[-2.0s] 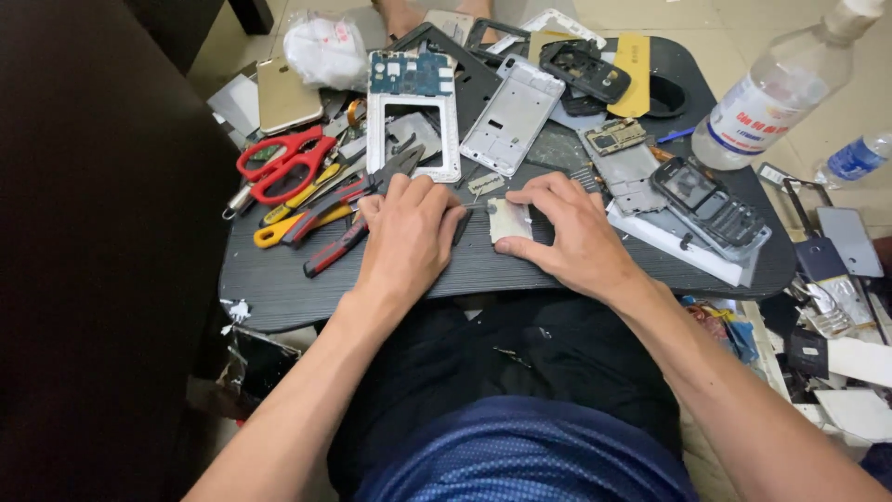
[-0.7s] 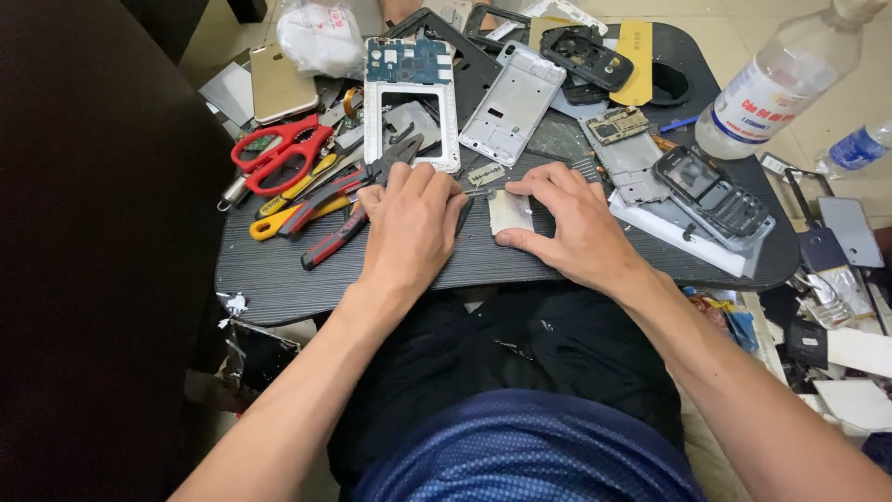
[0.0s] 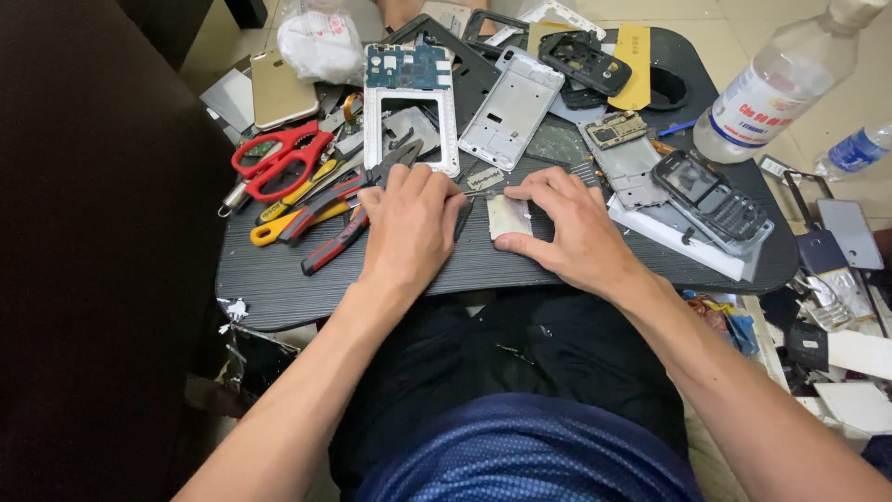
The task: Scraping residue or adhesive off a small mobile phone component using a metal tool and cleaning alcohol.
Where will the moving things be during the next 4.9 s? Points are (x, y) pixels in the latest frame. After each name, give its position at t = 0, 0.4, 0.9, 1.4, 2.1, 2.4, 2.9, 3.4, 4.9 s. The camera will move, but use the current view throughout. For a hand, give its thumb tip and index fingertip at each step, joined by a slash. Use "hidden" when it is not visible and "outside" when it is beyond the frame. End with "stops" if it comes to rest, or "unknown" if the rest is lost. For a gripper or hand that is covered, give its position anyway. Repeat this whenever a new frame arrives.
metal tweezers: (472, 195) (488, 215) (491, 213) (487, 198) (488, 214) (486, 213) (487, 203) (491, 222) (491, 218)
left hand: (468, 200)/(457, 201) (480, 218)/(468, 217) (484, 210)/(470, 212) (483, 202)/(470, 203) (485, 211)/(470, 213) (482, 209)/(468, 212) (477, 210)/(470, 210) (481, 228)/(474, 229) (486, 225)/(479, 228)
right hand: (497, 239)/(504, 191) (498, 241)/(505, 191) (496, 243)/(514, 161) (497, 246)/(515, 167) (497, 246)/(513, 171) (497, 246)/(514, 174) stops

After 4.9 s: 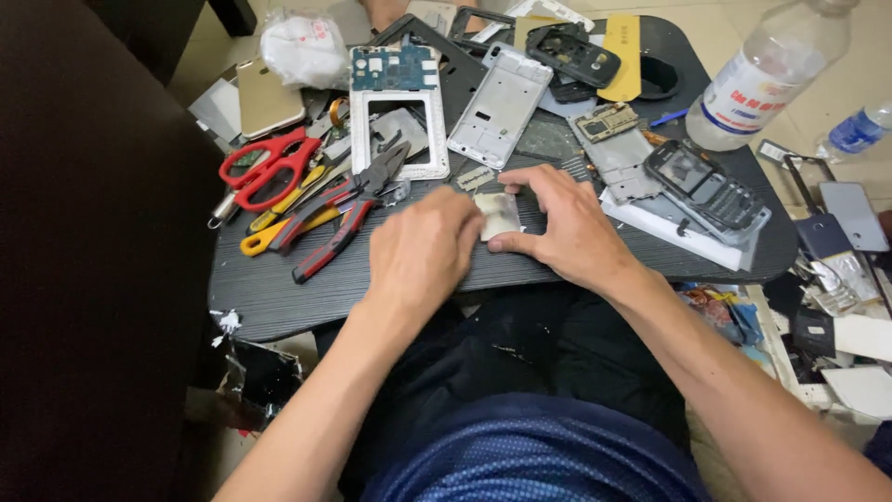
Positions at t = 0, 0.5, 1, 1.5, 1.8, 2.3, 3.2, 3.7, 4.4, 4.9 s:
metal tweezers: (482, 216) (480, 203) (487, 227) (487, 223) (495, 231) (467, 208) (461, 210) (471, 214) (452, 204) (460, 206)
left hand: (477, 223)/(470, 226) (473, 215)/(466, 218) (476, 229)/(467, 234) (478, 227)/(469, 230) (483, 234)/(475, 238) (459, 219)/(457, 214) (458, 222)/(456, 217) (460, 223)/(454, 219) (449, 217)/(443, 213) (452, 220)/(447, 214)
right hand: (488, 247)/(499, 176) (488, 247)/(500, 185) (491, 247)/(505, 189) (487, 246)/(505, 186) (491, 247)/(506, 187) (489, 244)/(502, 188) (491, 244)/(502, 194) (495, 246)/(495, 192) (503, 248)/(500, 185) (491, 233)/(516, 185)

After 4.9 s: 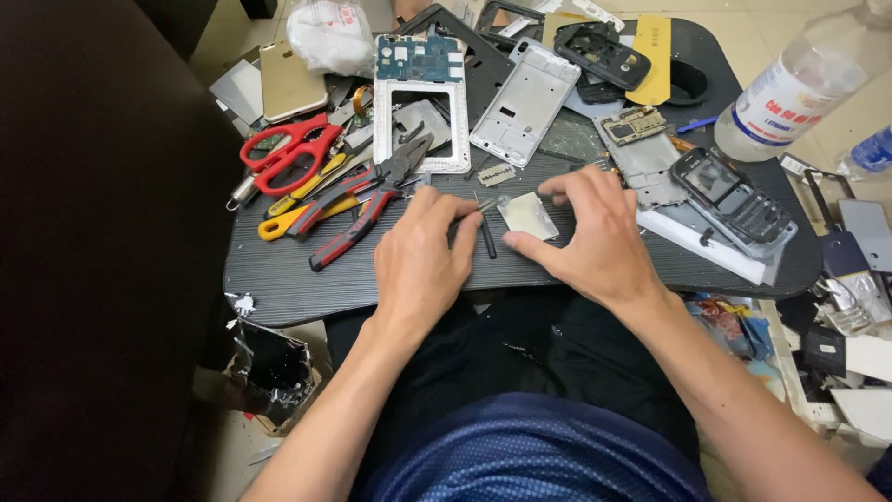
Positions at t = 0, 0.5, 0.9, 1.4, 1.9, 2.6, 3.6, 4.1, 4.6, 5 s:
metal tweezers: (484, 206) (499, 225) (485, 216) (506, 232) (493, 220) (492, 221) (504, 211) (496, 213) (497, 207) (496, 223)
left hand: (475, 220)/(470, 214) (484, 232)/(480, 228) (477, 232)/(475, 228) (484, 240)/(481, 237) (486, 239)/(480, 238) (485, 235)/(481, 234) (493, 219)/(487, 217) (487, 222)/(482, 220) (484, 222)/(478, 223) (487, 229)/(478, 231)
right hand: (512, 235)/(540, 189) (517, 238)/(540, 202) (519, 238)/(539, 200) (520, 238)/(538, 199) (519, 236)/(537, 199) (519, 238)/(534, 198) stops

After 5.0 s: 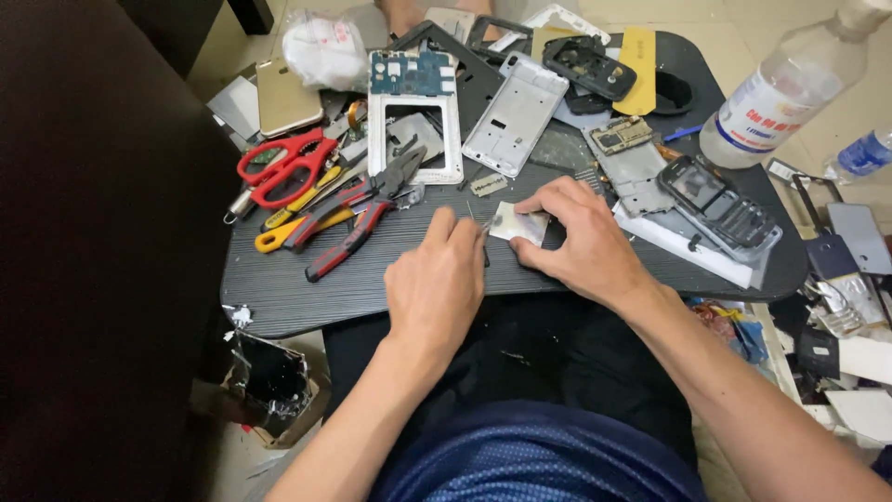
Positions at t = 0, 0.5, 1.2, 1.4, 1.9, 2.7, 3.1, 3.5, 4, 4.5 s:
metal tweezers: (485, 229) (489, 208) (506, 217) (510, 216) (512, 218) (516, 221) (520, 221) (488, 212) (506, 222) (485, 218)
left hand: (476, 234)/(467, 236) (482, 217)/(473, 221) (491, 224)/(486, 224) (494, 227)/(487, 224) (493, 227)/(485, 225) (495, 225)/(492, 223) (501, 224)/(497, 223) (481, 220)/(478, 220) (486, 227)/(485, 225) (480, 232)/(478, 226)
right hand: (510, 242)/(518, 208) (505, 243)/(515, 210) (509, 240)/(540, 206) (507, 241)/(538, 206) (507, 240)/(537, 206) (507, 238)/(538, 205) (507, 240)/(537, 208) (504, 240)/(537, 210) (503, 242)/(537, 211) (498, 251)/(517, 201)

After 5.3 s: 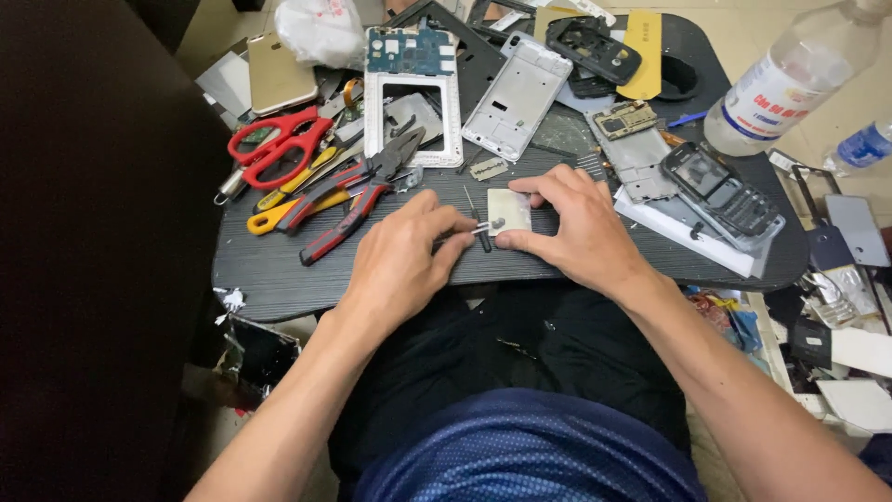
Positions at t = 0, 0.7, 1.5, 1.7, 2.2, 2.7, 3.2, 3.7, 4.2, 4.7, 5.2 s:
small silver rectangular phone component: (509, 211) (509, 211) (508, 214) (510, 213) (510, 213) (509, 212) (508, 193) (513, 209) (513, 211) (511, 213) (521, 209)
metal tweezers: (479, 227) (482, 235) (478, 218) (478, 213) (483, 227) (491, 205) (472, 212) (447, 201) (480, 221) (472, 218) (447, 192)
left hand: (464, 236)/(466, 231) (467, 240)/(467, 234) (468, 232)/(469, 225) (464, 224)/(464, 221) (470, 232)/(469, 230) (478, 217)/(479, 216) (459, 231)/(456, 228) (438, 214)/(434, 213) (465, 231)/(465, 226) (458, 225)/(461, 221) (435, 207)/(436, 200)
right hand: (498, 243)/(510, 187) (499, 242)/(509, 186) (498, 242)/(508, 187) (497, 241)/(508, 186) (498, 241)/(508, 187) (501, 241)/(509, 187) (498, 221)/(544, 181) (500, 234)/(520, 194) (507, 227)/(509, 194) (507, 226)/(507, 195) (504, 223)/(524, 190)

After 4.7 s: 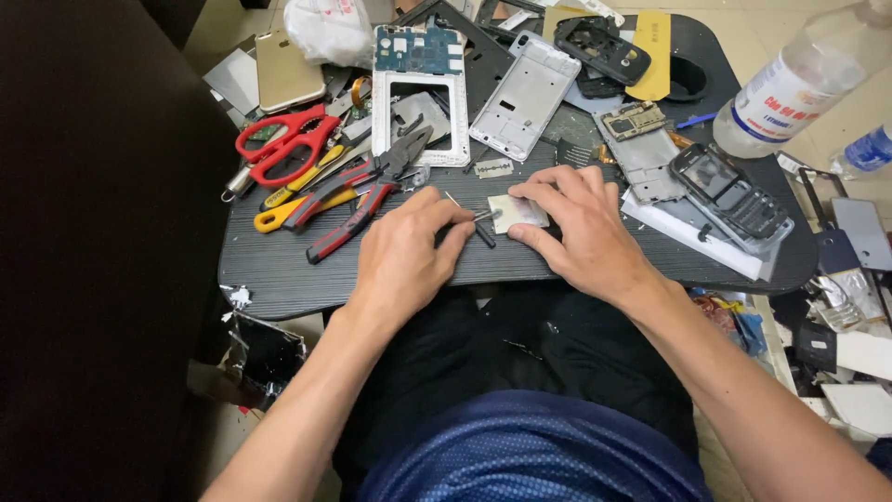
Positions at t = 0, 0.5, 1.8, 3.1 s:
small silver rectangular phone component: (519, 213) (529, 209) (539, 210) (536, 208)
metal tweezers: (479, 218) (455, 192) (397, 244) (397, 244)
double-edged razor blade: (493, 169) (493, 169) (514, 167) (511, 201)
left hand: (466, 225)/(469, 221) (443, 206)/(445, 199) (488, 165)/(495, 161) (503, 200)/(503, 197)
right hand: (514, 226)/(515, 195) (512, 223)/(532, 190) (545, 208)/(560, 187) (537, 221)/(551, 198)

